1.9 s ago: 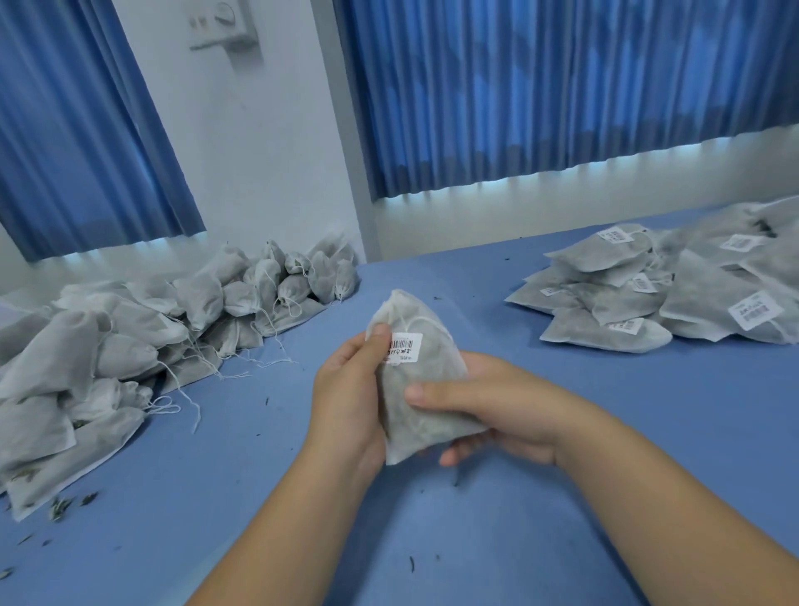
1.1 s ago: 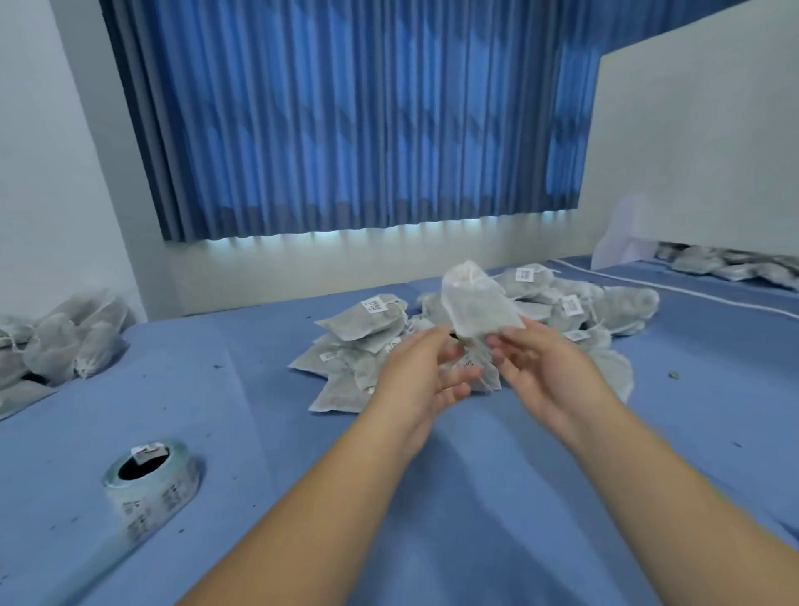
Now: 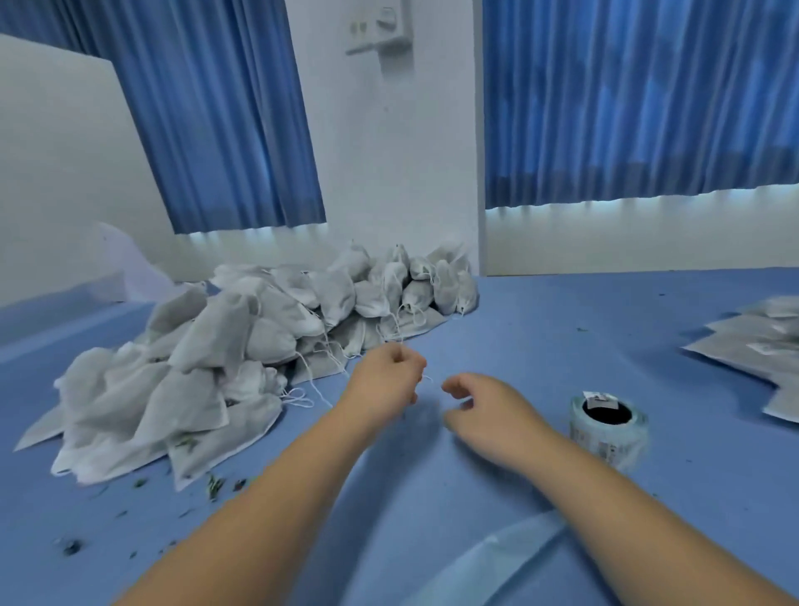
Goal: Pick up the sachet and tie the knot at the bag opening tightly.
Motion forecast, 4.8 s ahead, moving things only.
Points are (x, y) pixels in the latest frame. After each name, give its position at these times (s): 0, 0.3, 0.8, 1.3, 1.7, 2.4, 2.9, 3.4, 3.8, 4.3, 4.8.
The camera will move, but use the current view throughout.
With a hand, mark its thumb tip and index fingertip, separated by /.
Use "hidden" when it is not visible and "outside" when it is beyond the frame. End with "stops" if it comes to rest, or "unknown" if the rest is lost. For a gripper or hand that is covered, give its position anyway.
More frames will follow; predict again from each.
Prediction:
white drawstring sachet: (371, 299) (371, 299) (371, 299) (425, 307) (559, 312) (750, 463) (695, 544) outside (658, 597) outside outside
left hand: (416, 362)/(424, 366) (374, 365)/(379, 352) (365, 342)/(370, 323) (418, 321)/(417, 310) (547, 310)/(553, 301) outside/(793, 347) (750, 450)/outside (747, 459)/(788, 476) (673, 416)/(708, 423) (722, 446)/(726, 472) (716, 440)/(724, 467)
right hand: (447, 413)/(435, 385) (449, 429)/(437, 415) (445, 424)/(430, 422) (447, 417)/(430, 411) (568, 285)/(586, 256) (793, 356)/(789, 384) outside (694, 409)/(712, 438) (692, 447)/(703, 472) (712, 447)/(699, 449) (705, 443)/(724, 471)

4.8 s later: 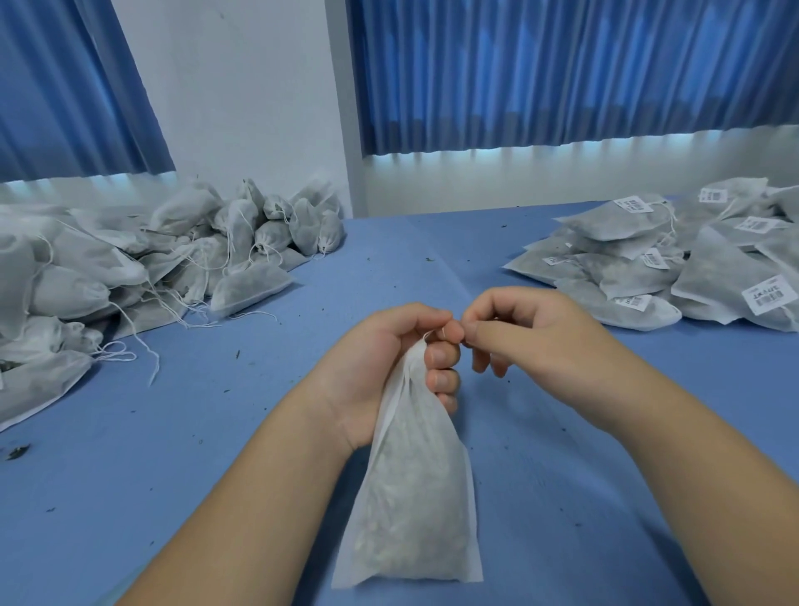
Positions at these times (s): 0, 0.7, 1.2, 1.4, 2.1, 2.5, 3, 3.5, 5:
white drawstring sachet: (412, 481) (390, 475) (386, 473) (386, 473) (401, 470) (400, 478) (396, 493) (410, 490) (418, 468)
left hand: (455, 322)/(453, 340) (463, 330)/(467, 356) (466, 335)/(465, 351) (464, 334)/(473, 346) (459, 335)/(436, 330) (451, 346)/(464, 346) (446, 343)/(448, 374) (457, 340)/(458, 354) (440, 319)/(448, 338)
right hand: (455, 327)/(458, 345) (472, 354)/(467, 368) (486, 350)/(479, 359) (480, 350)/(477, 362) (466, 349)/(442, 341) (461, 352)/(453, 365) (460, 356)/(456, 366) (463, 344)/(464, 347) (491, 309)/(505, 318)

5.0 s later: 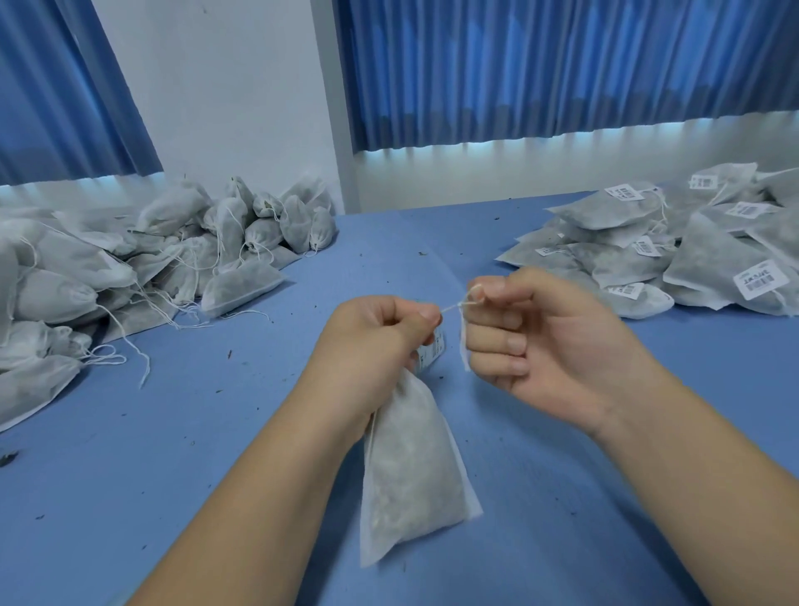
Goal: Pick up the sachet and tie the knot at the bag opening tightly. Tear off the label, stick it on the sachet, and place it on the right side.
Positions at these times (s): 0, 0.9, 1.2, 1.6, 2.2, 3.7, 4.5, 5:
white drawstring sachet: (412, 462) (456, 453) (470, 453) (466, 391) (438, 361) (384, 318) (388, 327) (349, 324)
left hand: (431, 312)/(440, 331) (516, 389)/(501, 359) (512, 394)/(510, 401) (489, 350)/(465, 366) (446, 310)/(456, 345) (358, 338)/(378, 347) (384, 355)/(379, 366) (353, 341)/(341, 360)
right hand: (481, 299)/(495, 309) (539, 242)/(579, 258) (553, 237)/(580, 253) (519, 240)/(551, 251) (437, 344)/(425, 339) (393, 369)/(393, 364) (416, 362)/(394, 362) (438, 363)/(425, 343)

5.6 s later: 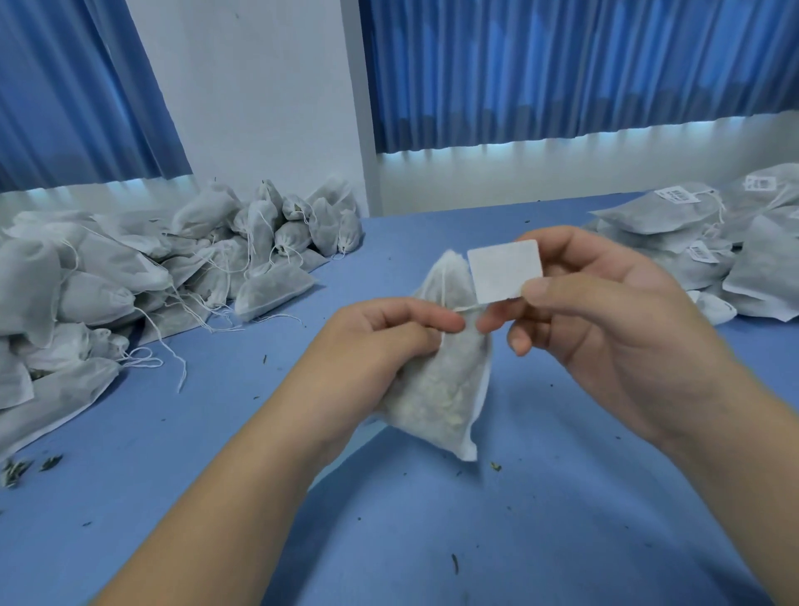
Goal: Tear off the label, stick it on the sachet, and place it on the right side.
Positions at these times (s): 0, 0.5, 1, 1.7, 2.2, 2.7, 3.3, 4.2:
white drawstring sachet: (442, 362) (452, 398) (446, 410) (450, 351) (473, 353) (532, 329) outside hidden
roll of barcode labels on blue backing: (455, 327) (455, 327) (455, 327) (455, 327) (455, 327) (455, 327) (455, 327) (444, 347)
white barcode label: (504, 271) (459, 313) (437, 345) (448, 339) (465, 329) (530, 307) outside hidden
left hand: (440, 343)/(470, 332) (459, 368)/(486, 342) (454, 381)/(484, 348) (446, 318)/(435, 285) (482, 343)/(474, 322) (508, 287)/(524, 311) outside (438, 381)/(411, 372)
right hand: (527, 295)/(511, 260) (498, 312)/(476, 310) (478, 358)/(449, 365) (450, 337)/(481, 317) (476, 309)/(470, 327) (512, 318)/(502, 327) outside (465, 339)/(422, 332)

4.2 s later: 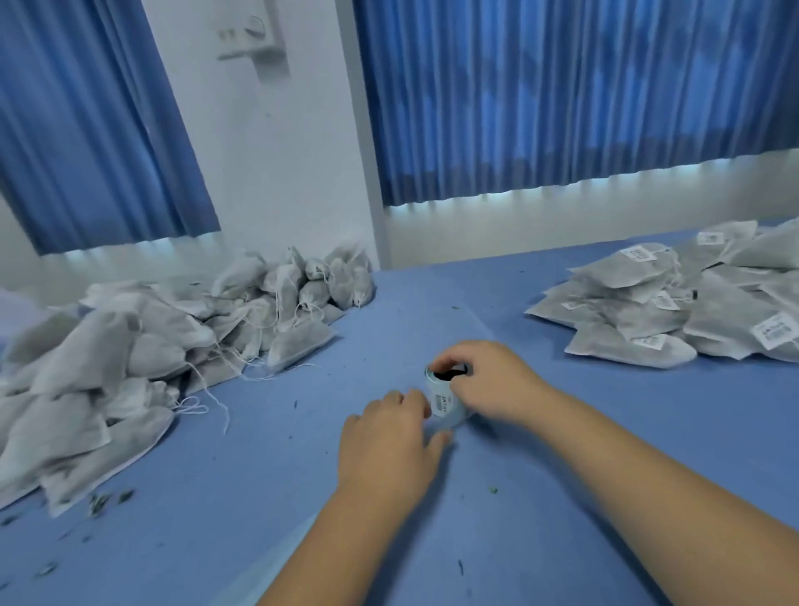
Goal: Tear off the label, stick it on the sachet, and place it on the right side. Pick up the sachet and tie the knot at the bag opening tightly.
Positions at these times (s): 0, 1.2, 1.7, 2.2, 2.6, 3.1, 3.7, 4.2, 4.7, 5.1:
white drawstring sachet: (298, 342) (298, 342) (298, 342) (298, 342) (305, 337) (365, 295) (394, 297) (414, 318) (481, 285) (462, 346)
roll of barcode labels on blue backing: (447, 390) (435, 369) (431, 373) (424, 368) (419, 363) (409, 373) (409, 373) (409, 373) (435, 379) (440, 383)
left hand: (443, 419)/(421, 412) (257, 448)/(269, 426) (213, 410)/(212, 416) (284, 354)/(275, 343) (288, 352)/(279, 361) (331, 298)/(349, 326) (406, 324)/(430, 343) (412, 329)/(433, 340) (429, 392)/(443, 384) (440, 343)/(435, 313)
right hand: (464, 382)/(429, 377) (380, 395)/(379, 399) (380, 399)/(375, 404) (373, 393)/(373, 396) (368, 394)/(370, 399) (384, 364)/(383, 356) (393, 354)/(388, 364) (428, 305)/(421, 316) (506, 240)/(505, 255) (469, 331)/(469, 356)

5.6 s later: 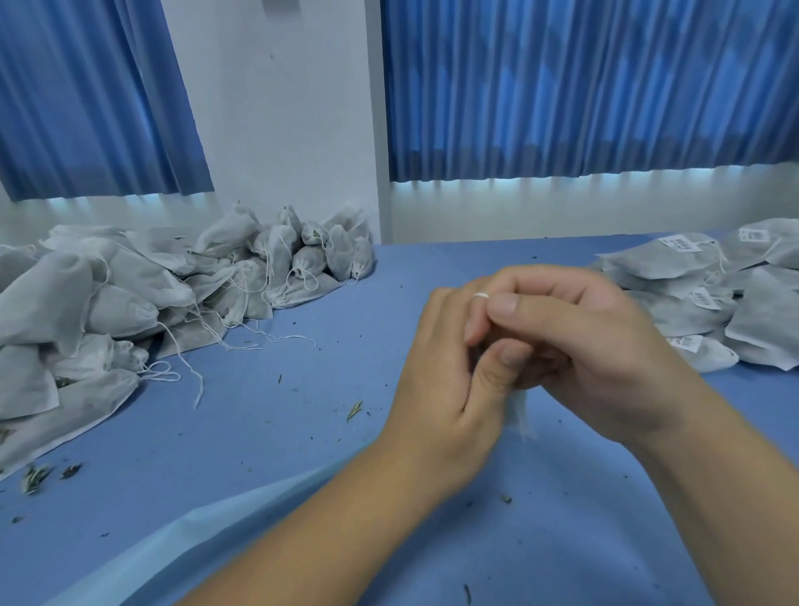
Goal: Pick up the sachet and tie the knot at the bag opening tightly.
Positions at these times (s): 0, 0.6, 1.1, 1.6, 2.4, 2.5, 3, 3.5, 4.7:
white drawstring sachet: (516, 406) (427, 463) (395, 469) (425, 479) (407, 472) (404, 473) (402, 463) (402, 472) (392, 484)
left hand: (515, 318)/(525, 295) (472, 315)/(497, 340) (469, 339)/(483, 370) (470, 347)/(467, 370) (471, 368)/(475, 388) (475, 376)/(475, 390) (473, 356)/(464, 372) (467, 344)/(453, 374) (461, 360)/(458, 394)
right hand: (487, 311)/(486, 349) (496, 300)/(497, 309) (475, 338)/(474, 359) (483, 331)/(478, 333) (492, 375)/(483, 385) (494, 379)/(482, 390) (466, 366)/(474, 345) (470, 362)/(453, 367) (460, 376)/(458, 396)

